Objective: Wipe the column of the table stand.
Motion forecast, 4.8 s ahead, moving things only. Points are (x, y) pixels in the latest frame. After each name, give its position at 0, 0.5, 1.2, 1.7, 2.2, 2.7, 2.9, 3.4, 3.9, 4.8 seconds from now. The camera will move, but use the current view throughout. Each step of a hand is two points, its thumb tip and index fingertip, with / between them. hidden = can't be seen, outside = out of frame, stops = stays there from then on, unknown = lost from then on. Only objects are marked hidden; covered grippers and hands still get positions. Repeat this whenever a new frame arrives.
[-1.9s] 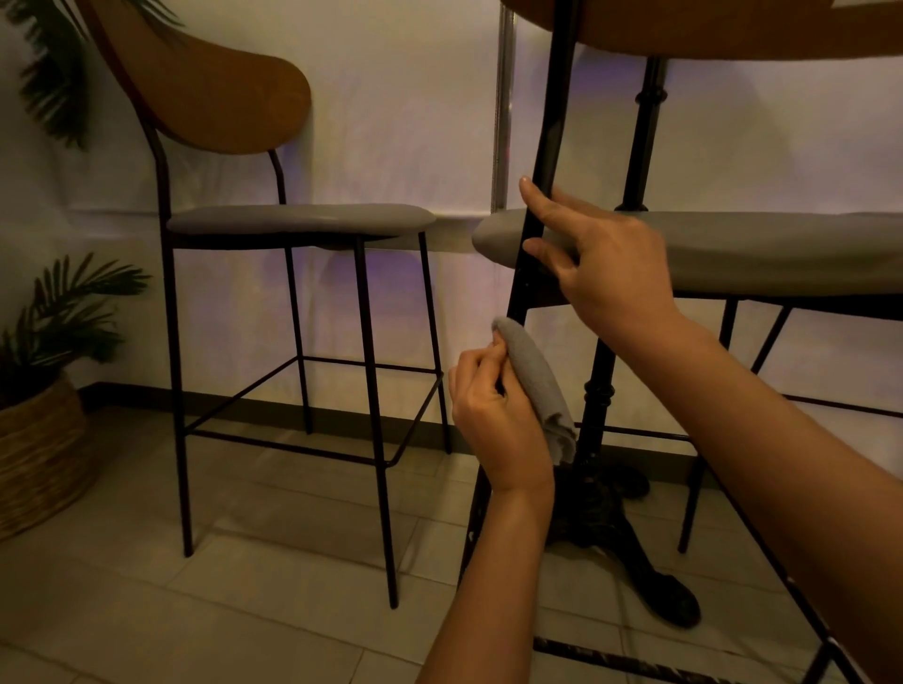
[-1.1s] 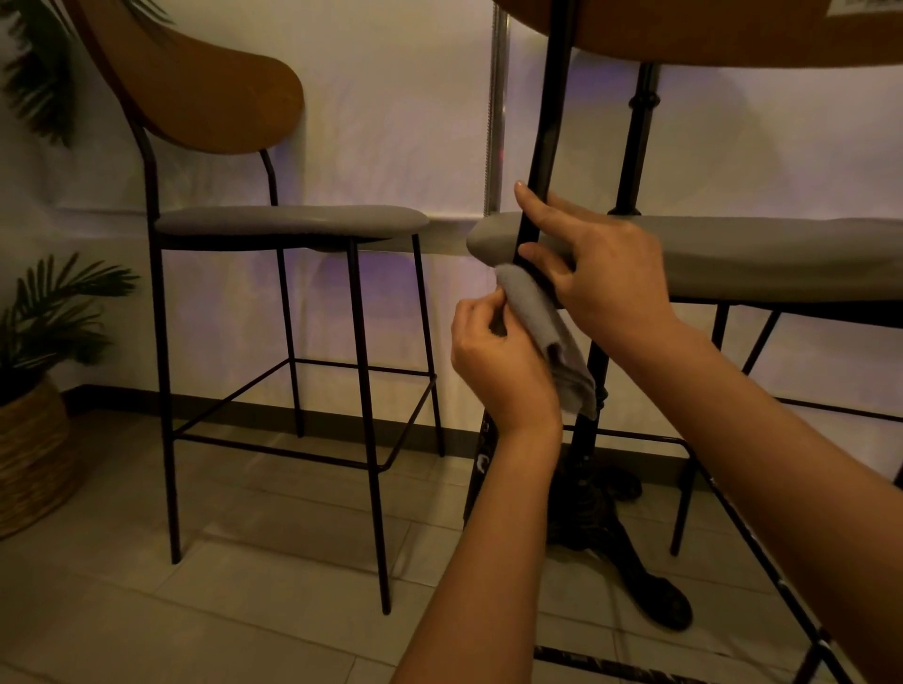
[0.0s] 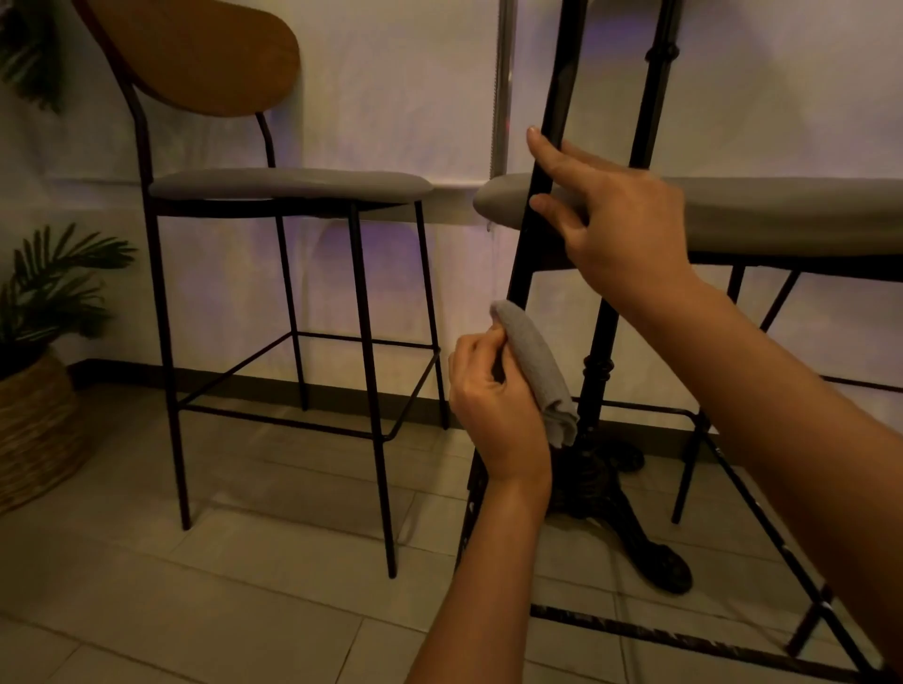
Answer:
gray cleaning cloth: (539, 371) (530, 416) (528, 419) (537, 368) (533, 401) (531, 375) (531, 368) (526, 401) (530, 394) (518, 431)
left hand: (510, 336)/(509, 321) (500, 378)/(504, 369) (500, 385)/(505, 373) (513, 330)/(512, 318) (508, 367)/(496, 337) (546, 376)/(504, 328) (528, 376)/(499, 331) (514, 407)/(486, 363) (511, 388)/(489, 345) (502, 425)/(486, 387)
right hand: (538, 188)/(536, 112) (530, 209)/(532, 130) (530, 292)/(527, 230) (529, 316)/(522, 256) (533, 306)/(527, 249) (525, 307)/(526, 240) (520, 305)/(523, 241) (524, 314)/(526, 248) (518, 316)/(523, 248) (512, 318)/(522, 252)

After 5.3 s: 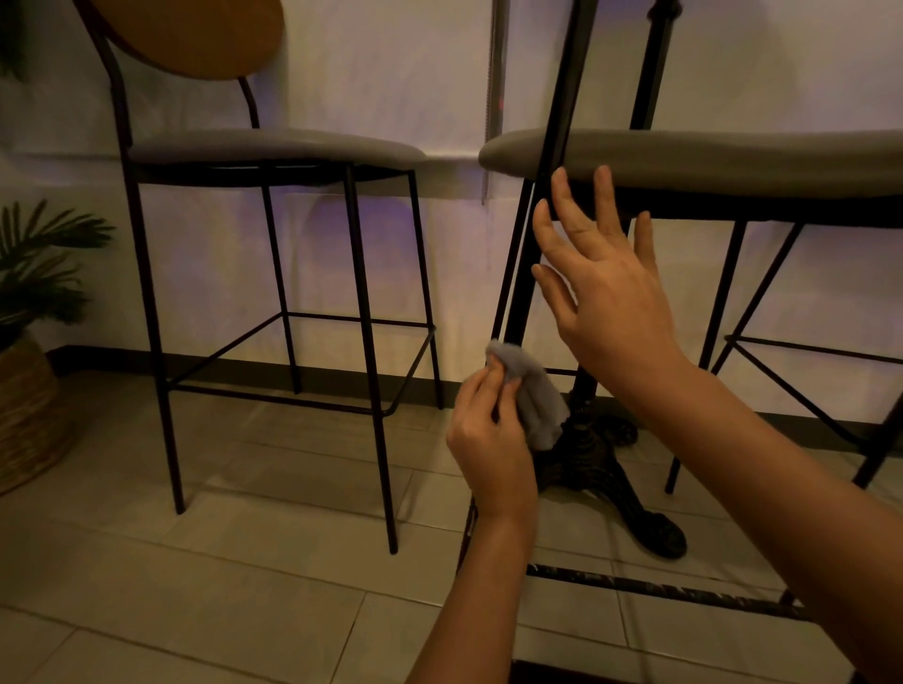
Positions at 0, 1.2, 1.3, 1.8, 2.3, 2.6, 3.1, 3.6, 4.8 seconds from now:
gray cleaning cloth: (535, 395) (529, 392) (536, 361) (528, 398) (527, 410) (525, 426) (534, 416) (525, 444) (511, 494)
left hand: (512, 376)/(506, 354) (521, 381)/(509, 362) (526, 359)/(514, 338) (520, 393)/(509, 375) (515, 405)/(503, 382) (504, 419)/(494, 398) (513, 402)/(488, 369) (501, 430)/(484, 402) (488, 476)/(468, 453)
right hand: (538, 263)/(540, 197) (535, 254)/(538, 197) (537, 255)/(538, 198) (534, 252)/(538, 197) (525, 283)/(532, 215) (519, 312)/(526, 241) (520, 307)/(524, 239) (521, 308)/(528, 240) (497, 391)/(525, 297)

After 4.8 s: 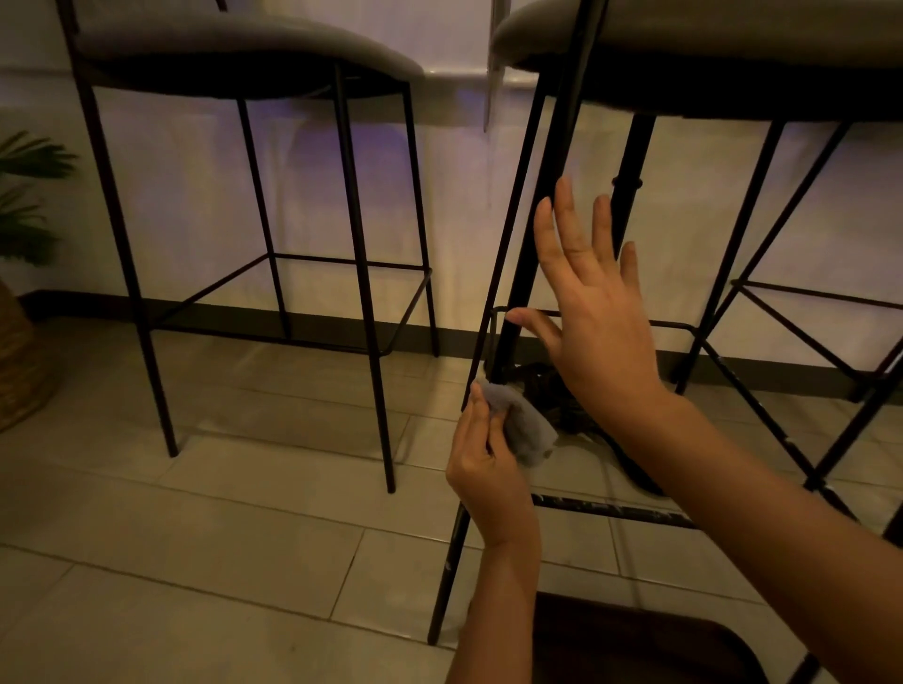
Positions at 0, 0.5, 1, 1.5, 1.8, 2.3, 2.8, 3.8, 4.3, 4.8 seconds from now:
gray cleaning cloth: (521, 422) (527, 417) (526, 376) (528, 373) (523, 395) (526, 376) (508, 466) (502, 459) (503, 480) (506, 468)
left hand: (497, 404)/(475, 382) (496, 399)/(494, 375) (503, 362)/(511, 337) (514, 355)/(496, 326) (522, 398)/(494, 369) (519, 364)/(485, 332) (482, 451)/(466, 429) (479, 451)/(480, 428) (472, 461)/(478, 440) (481, 450)/(482, 429)
right hand: (510, 311)/(546, 199) (505, 323)/(543, 219) (518, 307)/(541, 219) (522, 291)/(541, 218) (522, 291)/(541, 215) (522, 291)/(540, 216) (517, 294)/(537, 223) (504, 383)/(515, 315) (507, 384)/(516, 319) (506, 394)/(512, 327)

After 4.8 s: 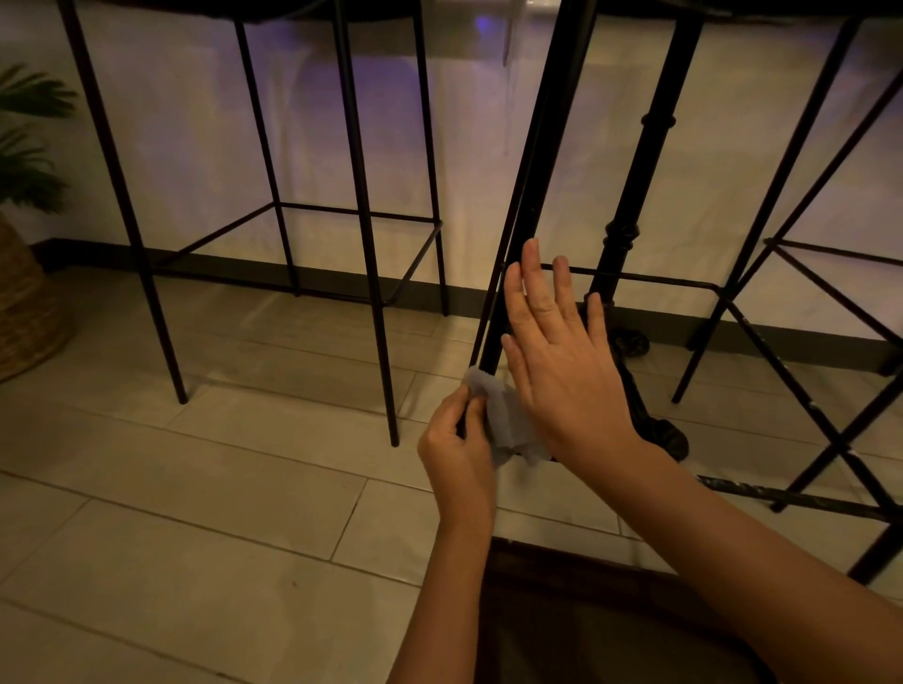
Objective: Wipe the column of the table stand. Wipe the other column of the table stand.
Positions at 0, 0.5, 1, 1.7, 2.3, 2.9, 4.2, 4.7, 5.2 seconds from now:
gray cleaning cloth: (505, 416) (507, 390) (501, 430) (505, 410) (499, 433) (500, 413) (492, 431) (470, 410) (476, 357)
left hand: (479, 397)/(481, 375) (498, 377)/(480, 343) (487, 416)/(468, 385) (490, 385)/(486, 372) (482, 401)/(483, 390) (481, 382)/(477, 366) (488, 405)/(477, 384) (476, 364)/(478, 379) (512, 245)/(522, 176)
right hand: (507, 334)/(517, 262) (508, 336)/(517, 262) (497, 343)/(516, 262) (501, 348)/(513, 271) (497, 351)/(511, 275) (500, 350)/(510, 277) (454, 498)/(497, 432) (450, 435)/(490, 398) (490, 351)/(518, 325)

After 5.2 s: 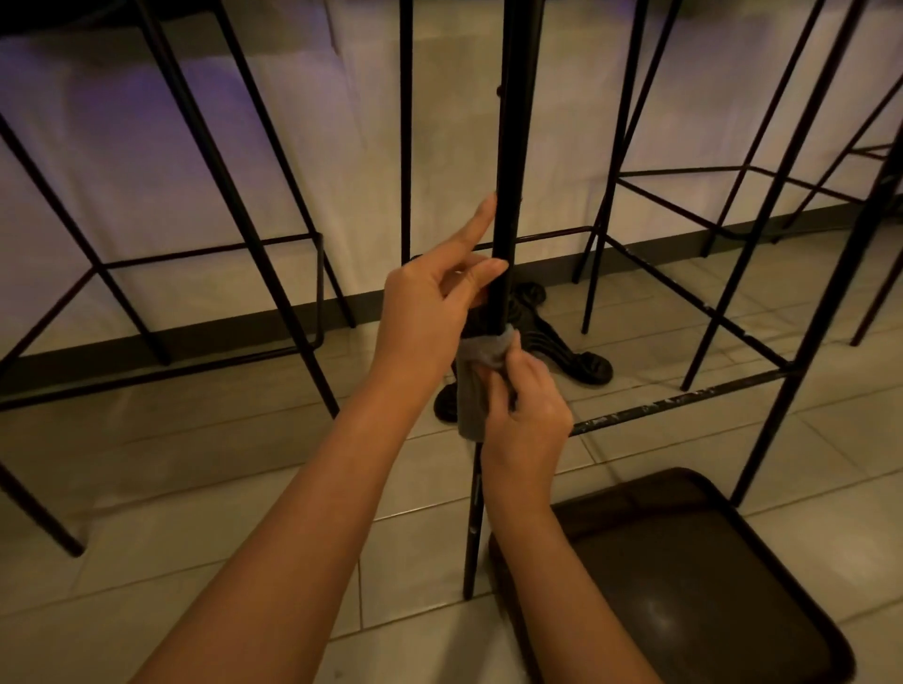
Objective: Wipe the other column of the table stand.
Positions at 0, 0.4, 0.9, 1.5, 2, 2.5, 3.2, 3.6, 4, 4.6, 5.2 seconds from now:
gray cleaning cloth: (477, 378) (483, 393) (477, 401) (479, 445) (471, 530) (466, 469) (466, 481) (468, 475) (468, 483) (463, 497) (463, 482)
left hand: (499, 264)/(487, 191) (501, 259)/(486, 190) (506, 271)/(487, 196) (509, 277)/(490, 198) (507, 340)/(482, 260) (502, 368)/(470, 301) (500, 383)/(478, 318) (498, 390)/(478, 323) (494, 407)/(472, 339) (497, 411)/(475, 346) (490, 408)/(473, 349)
right hand: (490, 367)/(504, 333) (495, 390)/(496, 355) (492, 401)/(498, 364) (488, 452)/(495, 419) (490, 520)/(506, 482) (492, 460)/(505, 425) (491, 469)/(485, 460) (490, 458)/(493, 438) (484, 474)/(490, 441) (483, 484)/(491, 454) (481, 465)/(488, 437)

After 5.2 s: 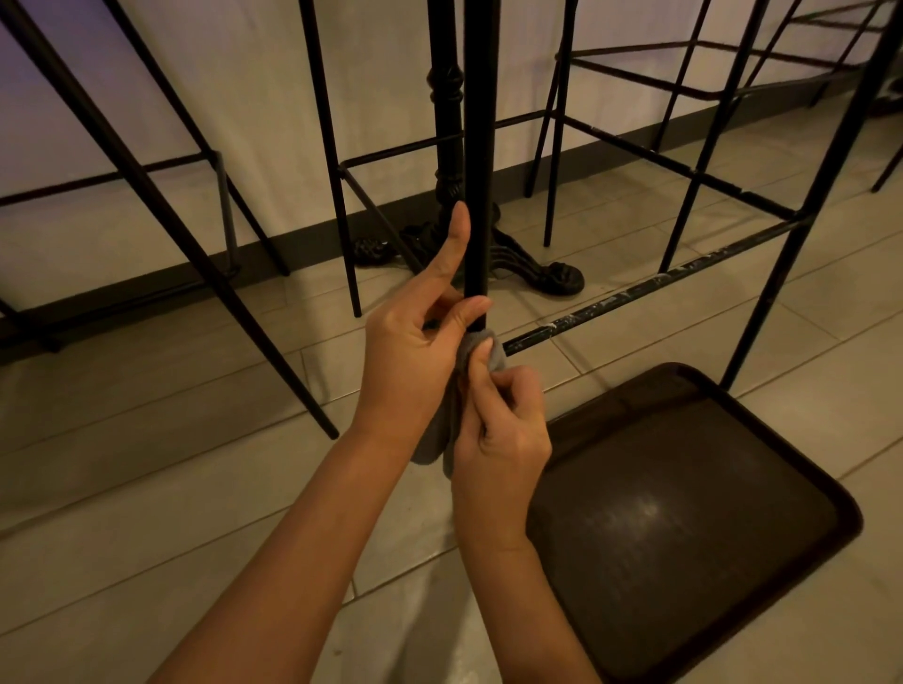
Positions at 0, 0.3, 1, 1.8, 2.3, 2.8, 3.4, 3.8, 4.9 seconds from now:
gray cleaning cloth: (454, 399) (452, 427) (453, 467) (453, 493) (457, 482) (464, 489) (450, 491) (452, 496) (457, 502)
left hand: (478, 295)/(446, 204) (486, 296)/(448, 201) (484, 311)/(440, 218) (485, 331)/(440, 246) (488, 342)/(451, 268) (509, 387)/(464, 294) (478, 382)/(471, 303) (479, 381)/(470, 310) (483, 393)/(465, 321)
right hand: (475, 373)/(477, 338) (476, 414)/(478, 372) (478, 446)/(480, 416) (478, 475)/(477, 457) (476, 454)/(478, 431) (474, 459)/(479, 428) (478, 466)/(473, 462) (476, 470)/(476, 462) (477, 472)/(476, 470)

